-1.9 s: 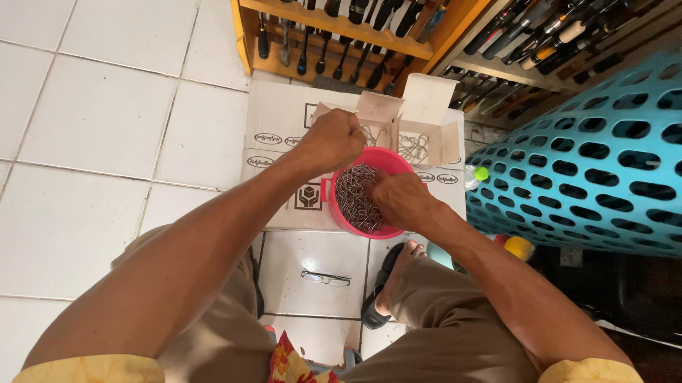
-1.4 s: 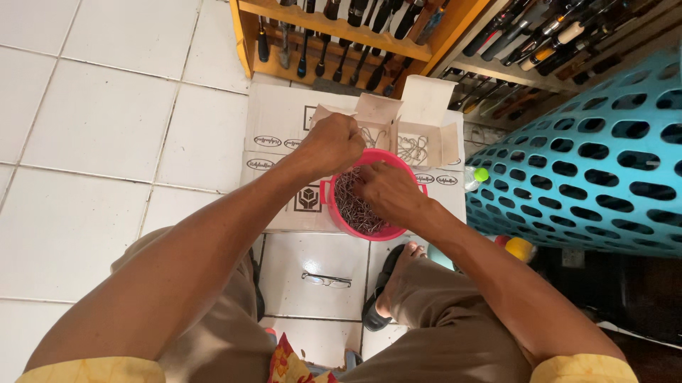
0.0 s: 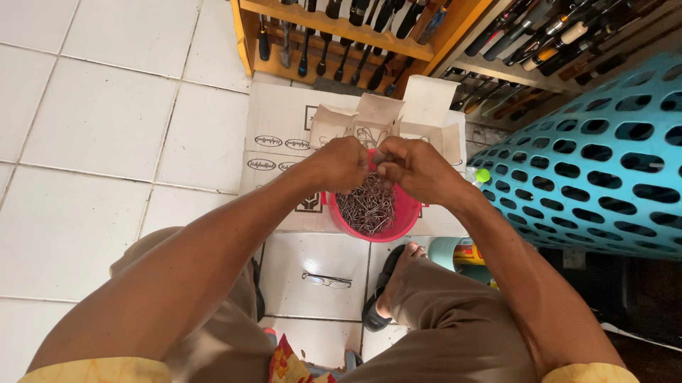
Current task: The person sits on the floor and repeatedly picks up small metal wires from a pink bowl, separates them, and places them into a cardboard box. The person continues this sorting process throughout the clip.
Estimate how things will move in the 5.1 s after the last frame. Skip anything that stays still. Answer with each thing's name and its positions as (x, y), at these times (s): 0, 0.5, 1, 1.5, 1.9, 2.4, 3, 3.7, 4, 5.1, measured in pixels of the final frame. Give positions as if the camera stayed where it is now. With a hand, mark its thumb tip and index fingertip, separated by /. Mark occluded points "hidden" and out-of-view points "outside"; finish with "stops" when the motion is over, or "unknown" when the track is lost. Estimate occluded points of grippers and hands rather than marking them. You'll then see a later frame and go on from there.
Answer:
small metal fishing hook: hidden (383, 173) (374, 175) (374, 181) (377, 177) (361, 177) (372, 143) hidden hidden hidden
left hand: (362, 171)/(366, 179) (368, 175)/(376, 179) (367, 153)/(370, 164) (365, 182)/(374, 182) (370, 166)/(375, 175) (384, 134)/(382, 164) (368, 130)/(368, 151) (346, 135)/(354, 129) (348, 137)/(355, 134) (348, 139)/(359, 145)
right hand: (381, 170)/(374, 166) (393, 175)/(385, 175) (387, 174)/(379, 178) (385, 179)/(377, 178) (394, 174)/(385, 176) (373, 175)/(365, 174) (385, 152)/(373, 147) (397, 127)/(389, 123) (380, 147)/(366, 143) (359, 196)/(358, 192)

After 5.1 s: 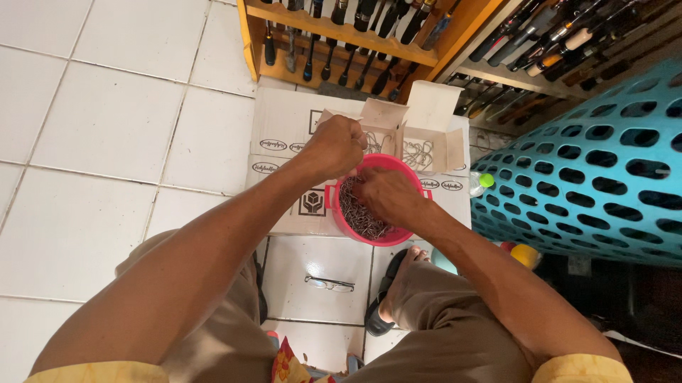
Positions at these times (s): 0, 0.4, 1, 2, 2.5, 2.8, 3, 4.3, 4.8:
small metal fishing hook: hidden hidden hidden (393, 167) (386, 172) (372, 177) (371, 178) hidden hidden
left hand: (353, 144)/(364, 150) (352, 138)/(360, 139) (361, 152)/(366, 155) (375, 173)/(379, 173) (387, 154)/(382, 172) (391, 144)/(386, 173) (391, 145)/(385, 175) (366, 155)/(373, 154) (365, 158)/(370, 153)
right hand: (362, 200)/(362, 196) (361, 200)/(364, 201) (388, 185)/(384, 187) (397, 179)/(385, 163) (400, 168)/(391, 163) (382, 175)/(376, 168) (382, 175)/(375, 172) (376, 204)/(362, 198) (374, 208)/(372, 202)

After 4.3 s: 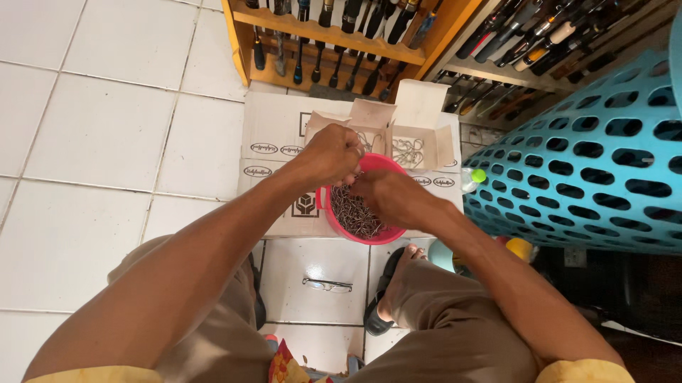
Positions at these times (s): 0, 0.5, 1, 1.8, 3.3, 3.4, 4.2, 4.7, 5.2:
left hand: (355, 154)/(363, 153) (354, 157)/(359, 152) (355, 158)/(358, 153) (356, 160)/(359, 156) (361, 176)/(363, 183) (358, 177)/(362, 184) (357, 176)/(359, 185) (359, 173)/(360, 181) (376, 149)/(371, 172)
right hand: (368, 202)/(354, 198) (367, 207)/(365, 201) (359, 218)/(354, 209) (354, 218)/(347, 210) (373, 189)/(368, 184) (373, 189)/(372, 190) (379, 189)/(382, 194) (382, 198)/(374, 199) (382, 164)/(376, 164)

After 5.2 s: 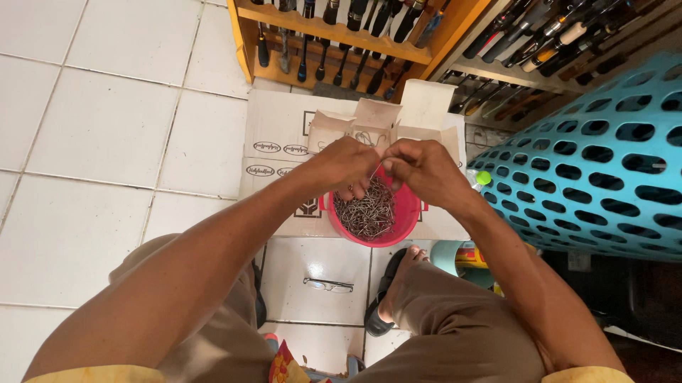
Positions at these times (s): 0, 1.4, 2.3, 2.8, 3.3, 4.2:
small metal fishing hook: (377, 167) (359, 179) (398, 138) hidden hidden hidden
left hand: (381, 149)/(375, 173) (380, 138)/(373, 176) (359, 120)/(358, 146) (359, 119)/(357, 147) (359, 123)/(360, 149) (365, 128)/(363, 156)
right hand: (387, 165)/(380, 165) (371, 177)/(364, 170) (403, 134)/(399, 129) (389, 141)/(379, 136) (370, 199)/(359, 193) (364, 194)/(357, 191)

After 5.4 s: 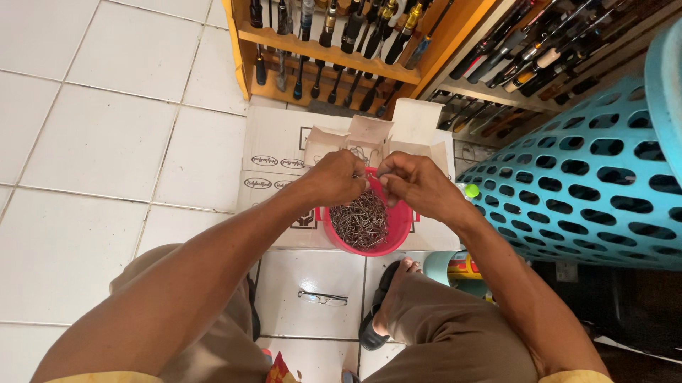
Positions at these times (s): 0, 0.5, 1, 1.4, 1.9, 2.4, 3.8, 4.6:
small metal fishing hook: (372, 177) (371, 174) (375, 177) (377, 181) (385, 180) hidden (369, 174) (364, 163)
left hand: (364, 186)/(362, 192) (365, 183)/(364, 189) (364, 186)/(368, 193) (362, 188)/(367, 197) (369, 184)/(377, 193) (361, 184)/(365, 193) (369, 155)/(376, 169) (358, 148)/(365, 153)
right hand: (382, 182)/(375, 177) (389, 181)/(378, 177) (389, 170)/(382, 174) (389, 175)/(383, 184) (390, 176)/(388, 184) (388, 179)/(380, 183) (376, 177)/(374, 187) (370, 176)/(369, 188)

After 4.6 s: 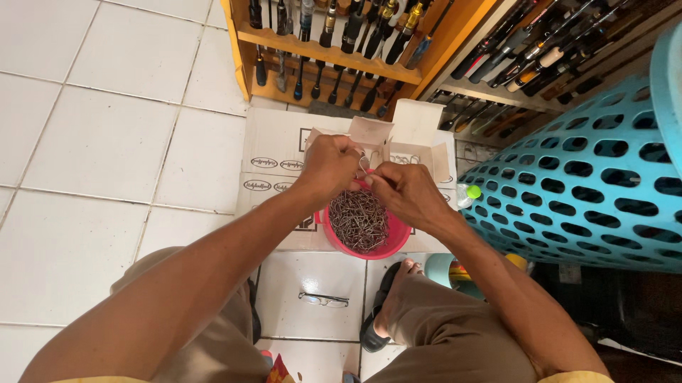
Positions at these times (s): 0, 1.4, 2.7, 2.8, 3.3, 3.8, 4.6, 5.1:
small metal fishing hook: (364, 165) (376, 152) hidden hidden hidden hidden hidden hidden
small metal fishing hook: hidden hidden hidden hidden hidden hidden (385, 207) (386, 183)
left hand: (358, 150)/(365, 155) (335, 120)/(346, 124) (355, 141)/(365, 147) (356, 141)/(367, 147) (361, 145)/(370, 153) (368, 151)/(376, 158) (364, 157)/(372, 163) (372, 153)/(380, 161)
right hand: (370, 178)/(370, 191) (388, 158)/(386, 166) (365, 217)/(360, 209) (364, 221)/(361, 213) (371, 218)/(366, 217) (382, 213)/(372, 215) (408, 213)/(401, 209) (391, 195)/(392, 189)

